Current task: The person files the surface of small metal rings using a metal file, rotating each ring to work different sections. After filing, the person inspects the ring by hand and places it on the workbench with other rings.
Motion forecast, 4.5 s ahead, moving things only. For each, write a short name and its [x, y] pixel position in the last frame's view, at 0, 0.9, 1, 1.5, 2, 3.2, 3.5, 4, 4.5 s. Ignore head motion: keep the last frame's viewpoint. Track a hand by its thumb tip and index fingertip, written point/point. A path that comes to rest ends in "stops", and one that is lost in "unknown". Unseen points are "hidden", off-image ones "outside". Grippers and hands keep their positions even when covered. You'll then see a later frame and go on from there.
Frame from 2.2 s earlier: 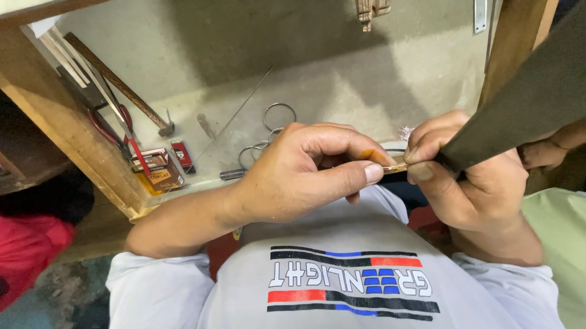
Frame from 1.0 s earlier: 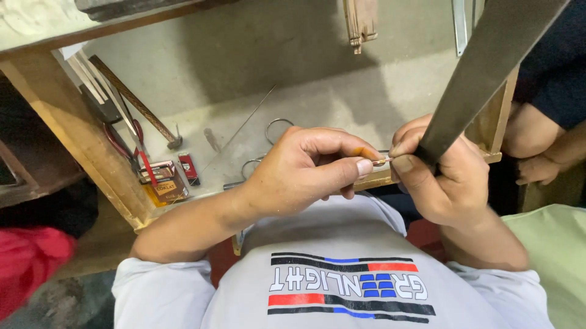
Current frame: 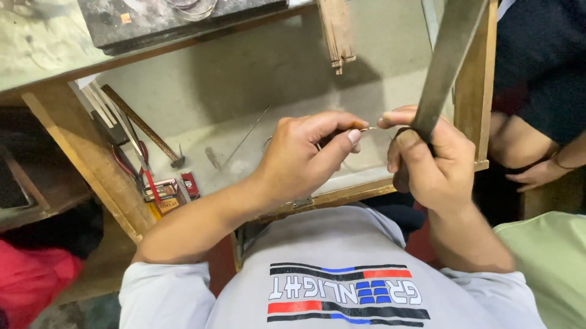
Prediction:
long flat metal file: [441, 73] [459, 74] [462, 74] [465, 89] [466, 87] [455, 84] [449, 80] [455, 86] [421, 99]
thin metal ring: [362, 131] [376, 153] [377, 154] [379, 156] [381, 155] [371, 155] [367, 153] hidden hidden
left hand: [356, 134]/[365, 129] [362, 147]/[374, 147] [361, 149]/[372, 152] [362, 154]/[373, 158] [359, 155]/[376, 159] [360, 151]/[366, 150] [354, 153]/[364, 148] [258, 128]/[256, 110] [205, 24]/[187, 22]
right hand: [409, 132]/[389, 120] [398, 130]/[388, 126] [399, 132]/[389, 128] [398, 136]/[389, 130] [399, 135]/[391, 131] [385, 135]/[379, 133] [380, 134]/[374, 131] [405, 133]/[406, 118] [391, 156]/[389, 132]

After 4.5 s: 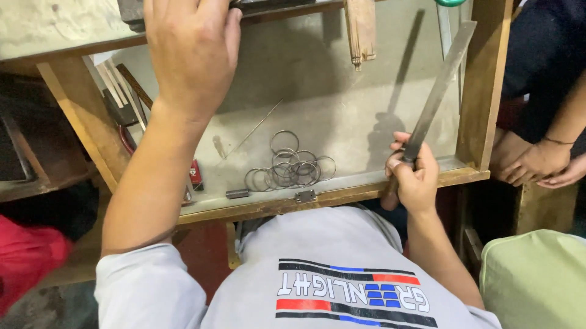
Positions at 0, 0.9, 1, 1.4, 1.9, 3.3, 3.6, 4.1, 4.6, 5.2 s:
long flat metal file: [430, 108] [413, 113] [414, 114] [433, 60] [415, 29] [368, 61] [368, 44] [369, 16] [371, 17] [425, 83]
thin metal ring: hidden hidden [287, 2] [363, 106] [362, 66] [357, 61] [357, 61] [355, 64] [354, 64] [360, 60]
left hand: [234, 14]/[218, 10] outside [280, 40]/[282, 35] [352, 103]/[355, 104] [346, 69]/[346, 63] [352, 68]/[346, 68] stops
right hand: [397, 161]/[397, 138] [387, 163]/[386, 137] [389, 164]/[386, 139] [380, 108]/[389, 106] [381, 64]/[389, 52] [360, 124]/[372, 93] [362, 116]/[373, 82] [362, 98]/[373, 64] [363, 98]/[375, 63] [394, 136]/[409, 102]

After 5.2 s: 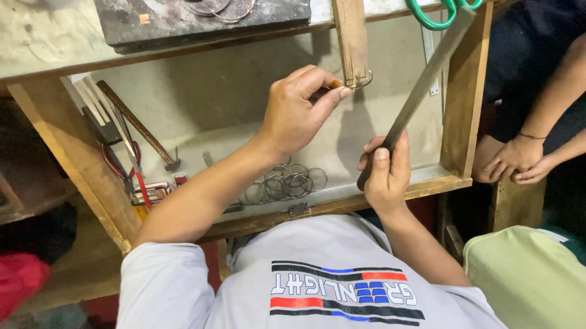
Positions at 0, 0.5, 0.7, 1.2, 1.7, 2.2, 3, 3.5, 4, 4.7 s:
long flat metal file: [414, 101] [357, 110] [359, 58] [458, 98] [440, 100] [446, 89] [361, 82] [362, 59] [361, 73] [446, 112]
thin metal ring: [353, 80] [352, 81] [350, 80] [370, 137] [370, 165] [362, 133] [349, 84] [350, 84] [350, 83] [371, 155]
left hand: [345, 90]/[339, 89] [344, 88]/[340, 89] [345, 86]/[335, 92] [349, 127]/[349, 127] [360, 150]/[366, 150] [345, 124]/[346, 124] [344, 89]/[332, 90] [345, 88]/[332, 93] [345, 88]/[333, 92] [357, 145]/[357, 148]
right hand: [386, 151]/[400, 118] [351, 160]/[362, 133] [351, 129]/[367, 97] [409, 147]/[426, 118] [391, 154]/[395, 129] [390, 129]/[397, 120] [348, 148]/[366, 119] [348, 130]/[366, 97] [347, 142]/[364, 112] [399, 152]/[397, 139]

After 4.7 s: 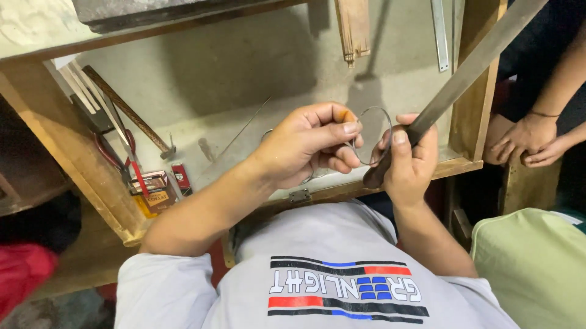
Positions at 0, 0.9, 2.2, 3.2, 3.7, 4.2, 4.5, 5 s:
long flat metal file: [455, 87] [440, 97] [359, 65] [362, 11] [415, 72] [432, 110] [424, 123] [429, 121]
thin metal ring: [372, 136] [345, 147] [352, 58] [350, 59] [355, 59] [371, 134] [372, 158] [391, 166]
left hand: [357, 126]/[357, 128] [364, 137]/[364, 132] [342, 64]/[334, 67] [342, 62]/[333, 65] [344, 63]/[337, 65] [355, 115]/[360, 119] [368, 141]/[372, 152] [375, 146]/[381, 155]
right hand: [403, 133]/[401, 119] [385, 152]/[372, 145] [348, 135]/[365, 105] [350, 90]/[370, 55] [382, 143]/[411, 110] [415, 158]/[436, 123] [414, 166]/[428, 132] [434, 148]/[440, 125]

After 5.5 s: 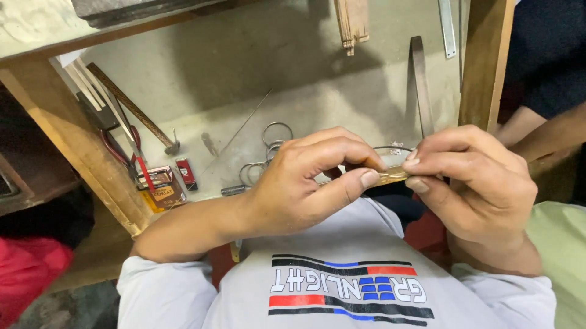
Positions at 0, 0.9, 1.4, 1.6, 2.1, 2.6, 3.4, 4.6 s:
thin metal ring: [389, 163] [388, 171] [387, 169] [386, 168] [385, 168] [384, 166] [381, 155] [389, 177]
left hand: [371, 174]/[380, 168] [375, 184]/[387, 182] [376, 177]/[386, 178] [371, 174]/[382, 177] [372, 177]/[382, 176] [370, 171]/[381, 173] [367, 152]/[374, 159] [375, 162]/[387, 164]
right hand: [409, 176]/[412, 164] [409, 183]/[413, 175] [408, 175]/[409, 168] [406, 171]/[407, 165] [408, 172]/[408, 165] [406, 167]/[404, 159] [400, 143]/[400, 146] [406, 150]/[401, 142]

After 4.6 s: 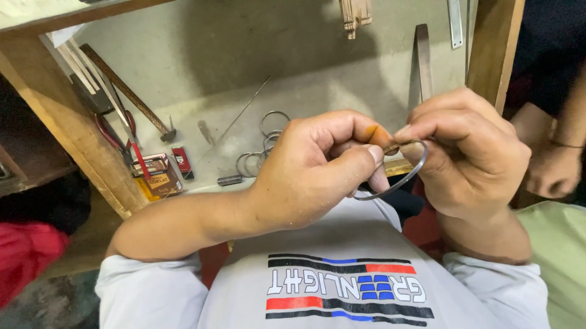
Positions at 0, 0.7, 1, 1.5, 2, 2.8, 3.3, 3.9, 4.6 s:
thin metal ring: [389, 169] [380, 163] [382, 173] [380, 177] [378, 177] hidden hidden hidden hidden
left hand: [374, 153]/[387, 156] [373, 151]/[387, 155] [368, 160]/[381, 164] [371, 164]/[381, 168] [366, 166]/[379, 173] [250, 108]/[244, 79] outside [409, 182]/[399, 185] [410, 197]/[394, 196]
right hand: [408, 141]/[403, 133] [402, 143]/[400, 133] [399, 151]/[400, 147] [397, 154]/[397, 149] [396, 159]/[395, 151] [426, 124]/[431, 105] [448, 158]/[460, 115] [434, 200]/[451, 146] [428, 213]/[450, 158]

